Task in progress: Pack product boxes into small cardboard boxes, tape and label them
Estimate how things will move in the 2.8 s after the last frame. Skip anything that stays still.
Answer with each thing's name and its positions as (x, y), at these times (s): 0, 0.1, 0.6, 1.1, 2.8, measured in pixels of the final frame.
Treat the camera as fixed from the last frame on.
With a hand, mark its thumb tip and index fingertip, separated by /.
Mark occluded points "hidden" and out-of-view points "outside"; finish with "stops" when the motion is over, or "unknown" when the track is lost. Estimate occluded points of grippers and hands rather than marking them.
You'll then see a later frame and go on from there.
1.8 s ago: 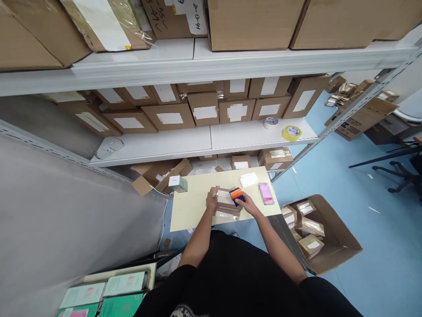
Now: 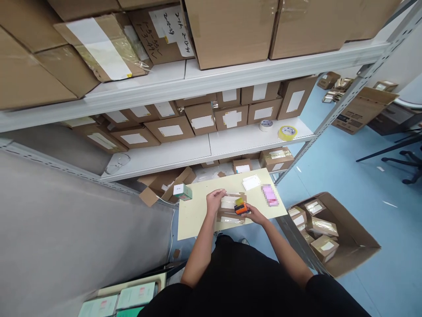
orange and blue tape dispenser: (241, 207) (240, 208) (239, 206) (232, 204) (241, 204)
left hand: (226, 191)/(224, 190) (225, 191)/(223, 189) (222, 192)/(219, 189) (209, 197)/(208, 197) unknown
right hand: (241, 216)/(239, 208) (241, 216)/(239, 209) (239, 213)/(237, 205) (232, 207)/(234, 204) (240, 205)/(246, 203)

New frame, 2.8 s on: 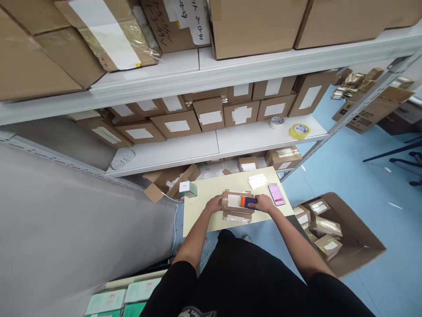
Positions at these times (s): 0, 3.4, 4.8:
orange and blue tape dispenser: (248, 203) (268, 202) (268, 202)
right hand: (248, 204)/(253, 202) (254, 211)/(254, 196) unknown

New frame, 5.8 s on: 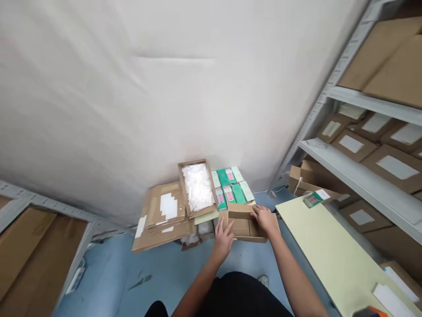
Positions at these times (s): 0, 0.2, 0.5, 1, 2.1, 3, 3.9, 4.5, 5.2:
small cardboard box: (243, 225) (216, 226) (193, 231) (190, 231) (196, 221) (327, 261) (341, 224) stops
green and white product box: (316, 198) (316, 198) (316, 198) (316, 198) (316, 198) (316, 198) (316, 198) (310, 191) (326, 195)
white packing paper piece: hidden hidden hidden hidden (187, 222) (331, 264) (340, 215) (333, 207) (333, 207)
left hand: (235, 238)/(233, 239) (207, 240)/(206, 242) (185, 247)/(185, 249) (181, 248)/(180, 250) (189, 238)/(190, 238) (303, 261)/(302, 261) (316, 223)/(326, 224) (311, 186)/(318, 175) (323, 179)/(332, 175)
right hand: (253, 213)/(252, 208) (224, 213)/(227, 213) (198, 212)/(201, 207) (191, 208)/(187, 193) (199, 223)/(196, 213) (349, 271)/(355, 257) (338, 219)/(349, 211) (310, 190)/(317, 186) (347, 198)/(343, 201)

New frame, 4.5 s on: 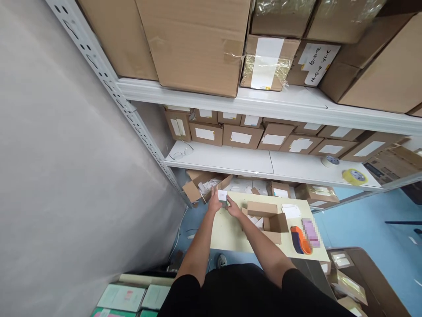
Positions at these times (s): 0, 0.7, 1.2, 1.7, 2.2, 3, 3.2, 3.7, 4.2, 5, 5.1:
small cardboard box: (265, 221) (265, 221) (265, 221) (264, 216) (274, 226) outside outside outside outside outside outside
green and white product box: (224, 198) (236, 196) (266, 215) (260, 218) (265, 225) (265, 313) outside outside outside outside outside
left hand: (222, 203)/(217, 186) (228, 202)/(228, 187) unknown
right hand: (225, 207)/(225, 195) (250, 194)/(247, 193) (283, 213)/(284, 210) (277, 218)/(279, 211) (290, 229)/(287, 216) (288, 313)/(273, 292) outside outside outside outside outside

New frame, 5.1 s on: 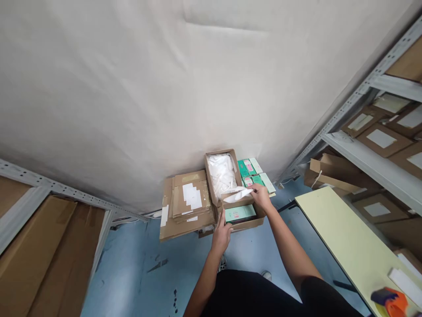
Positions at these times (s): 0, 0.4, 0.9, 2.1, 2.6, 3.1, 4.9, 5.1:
small cardboard box: (240, 213) (274, 214) (347, 232) (353, 221) (354, 223) (355, 222) (356, 242) (354, 240)
orange and blue tape dispenser: (390, 301) (390, 301) (390, 301) (390, 301) (390, 301) (390, 301) (383, 285) (397, 282)
green and white product box: (239, 213) (272, 218) (342, 234) (353, 221) (358, 224) (360, 220) hidden hidden
white packing paper piece: (238, 195) (277, 213) (363, 235) (368, 219) (368, 219) (368, 219) hidden hidden
left hand: (230, 229)/(233, 230) (265, 229)/(267, 232) (329, 238)/(331, 241) (336, 209)/(331, 197) (330, 217)/(345, 213) (346, 210)/(348, 208) (351, 244)/(359, 231) (348, 242)/(357, 230)
right hand: (250, 190)/(245, 188) (291, 223)/(288, 206) (385, 249)/(384, 236) (381, 248)/(396, 248) (364, 235)/(374, 241) (368, 237)/(377, 243) (385, 283)/(387, 285) (404, 284)/(403, 284)

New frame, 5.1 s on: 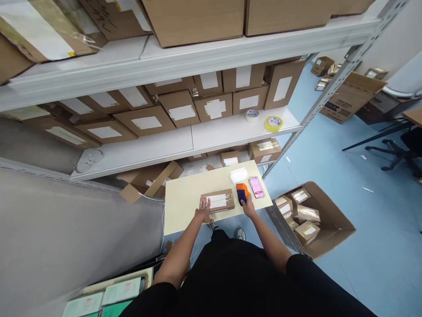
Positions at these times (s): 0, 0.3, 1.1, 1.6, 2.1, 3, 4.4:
orange and blue tape dispenser: (242, 193) (225, 191) (229, 202) (225, 202) (227, 200) (220, 202) (247, 198)
left hand: (215, 223)/(209, 199) (214, 224)/(210, 199) (223, 194)/(224, 197) (217, 194)/(218, 198) (193, 199)/(196, 203) (194, 203)/(198, 211) (210, 200)/(210, 202)
right hand: (242, 199)/(242, 195) (226, 199)/(229, 196) (229, 207)/(229, 203) (227, 203)/(230, 203) (229, 200)/(236, 201) (220, 202)/(227, 199) (246, 198)/(255, 196)

